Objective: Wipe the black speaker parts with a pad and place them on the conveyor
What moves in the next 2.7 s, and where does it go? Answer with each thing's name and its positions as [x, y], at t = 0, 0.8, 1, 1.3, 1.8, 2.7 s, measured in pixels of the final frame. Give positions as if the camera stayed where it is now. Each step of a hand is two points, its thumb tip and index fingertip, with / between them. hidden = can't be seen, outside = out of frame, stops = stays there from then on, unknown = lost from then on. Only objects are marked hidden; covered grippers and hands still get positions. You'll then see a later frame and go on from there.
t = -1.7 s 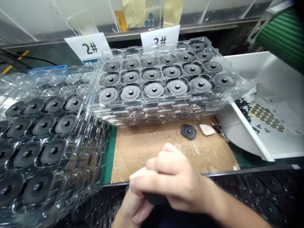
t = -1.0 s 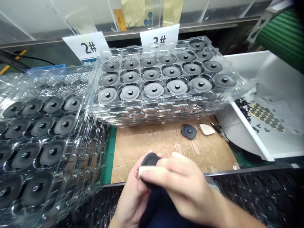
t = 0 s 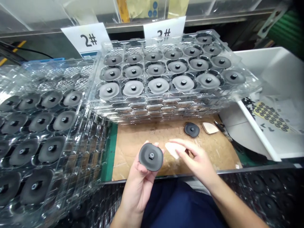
black speaker part: [151, 156] [155, 166] [152, 165] [150, 165] [144, 164] [155, 176]
white wedge-shaped wiping pad: [174, 149] [167, 164] [167, 163] [165, 162] [164, 160] [166, 190]
left hand: [144, 163]/[145, 143] [154, 177]/[149, 148] [154, 178]/[144, 149] [157, 177]/[141, 149] [146, 172]/[135, 148] [153, 177]/[153, 155]
right hand: [173, 153]/[166, 146] [180, 177]/[168, 163] [174, 178]/[162, 167] [173, 179]/[160, 170] [170, 159]/[163, 154] [172, 192]/[156, 192]

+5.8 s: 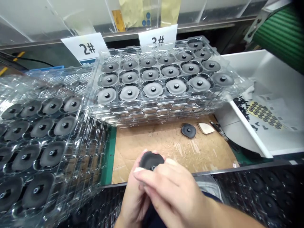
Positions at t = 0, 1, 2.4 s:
black speaker part: [152, 166] [148, 202] [132, 173]
white wedge-shaped wiping pad: [140, 171] [169, 170] [161, 146]
left hand: [148, 174]/[146, 155] [134, 215]/[143, 173] [140, 184]/[96, 149]
right hand: [153, 191]/[137, 182] [171, 168]/[165, 166] [169, 153]/[174, 139]

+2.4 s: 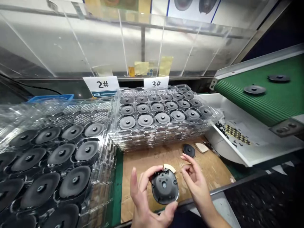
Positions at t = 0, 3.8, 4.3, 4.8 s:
black speaker part: hidden outside hidden [277, 155]
right hand: [183, 170]/[184, 157] [294, 58]/outside unknown

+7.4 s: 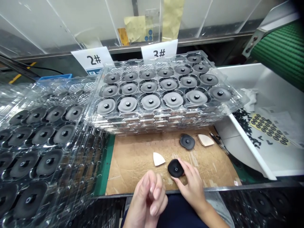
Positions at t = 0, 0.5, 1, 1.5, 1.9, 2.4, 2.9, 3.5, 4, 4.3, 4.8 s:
black speaker part: [176, 168] [176, 168] [176, 169] [161, 180] [143, 195] [128, 185] [133, 185] [154, 195] [158, 202] [161, 207] [166, 215]
white wedge-shaped wiping pad: [158, 159] [158, 159] [158, 159] [158, 159] [158, 159] [156, 163] [155, 166] [154, 216] [174, 179] [172, 176] [171, 172]
left hand: [151, 176]/[155, 192] [162, 190]/[155, 194] [152, 192]/[150, 197] [135, 204]/[133, 171] [137, 213]/[139, 173] [117, 196]/[124, 169] [121, 190]/[128, 168] [159, 198]/[155, 171] unknown
right hand: [176, 175]/[179, 160] [176, 175]/[179, 160] [176, 175]/[179, 160] [159, 197]/[161, 163] [141, 225]/[143, 175] [158, 165]/[156, 159] [155, 167]/[150, 163] [162, 219]/[146, 211] [190, 201]/[174, 191] [167, 211]/[159, 211] [176, 170]/[167, 166]

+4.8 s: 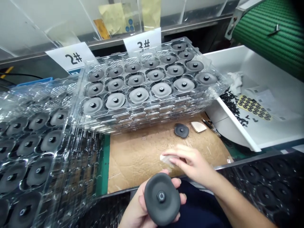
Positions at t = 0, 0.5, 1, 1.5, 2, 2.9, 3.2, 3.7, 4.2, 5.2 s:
black speaker part: [162, 198] [156, 183] [147, 176] [146, 179] [147, 177] [145, 173] [144, 180] [142, 172] [144, 178] [145, 179]
white wedge-shaped wiping pad: [167, 160] [170, 164] [144, 192] [137, 196] [167, 157] [169, 155] [144, 202] [127, 185] [167, 174] [131, 172]
left hand: [149, 197]/[167, 173] [137, 188]/[154, 164] [147, 182]/[141, 158] [139, 191]/[142, 158] [127, 191]/[142, 157] [131, 187]/[140, 156] [141, 191]/[142, 164] [134, 189]/[139, 159] [129, 191]/[138, 157] unknown
right hand: [171, 157]/[163, 155] [174, 163]/[167, 158] [146, 197]/[132, 191] [150, 198]/[134, 191] [170, 156]/[165, 152] [169, 160]/[162, 154] [141, 202]/[129, 208] [142, 194]/[126, 186] [168, 170]/[160, 172] [146, 187]/[133, 183]

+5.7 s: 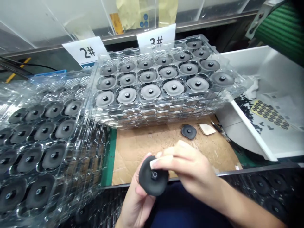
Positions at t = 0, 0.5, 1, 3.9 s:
black speaker part: [154, 175] [151, 172] [152, 174] [157, 181]
white wedge-shaped wiping pad: [154, 163] [174, 159] [168, 163] [144, 168]
left hand: [141, 183]/[148, 157] [134, 178]/[150, 155] [139, 184]/[151, 158] [146, 188]/[151, 164]
right hand: [171, 165]/[157, 167] [179, 163]/[174, 154] [172, 164]/[166, 159] [165, 172]/[150, 172]

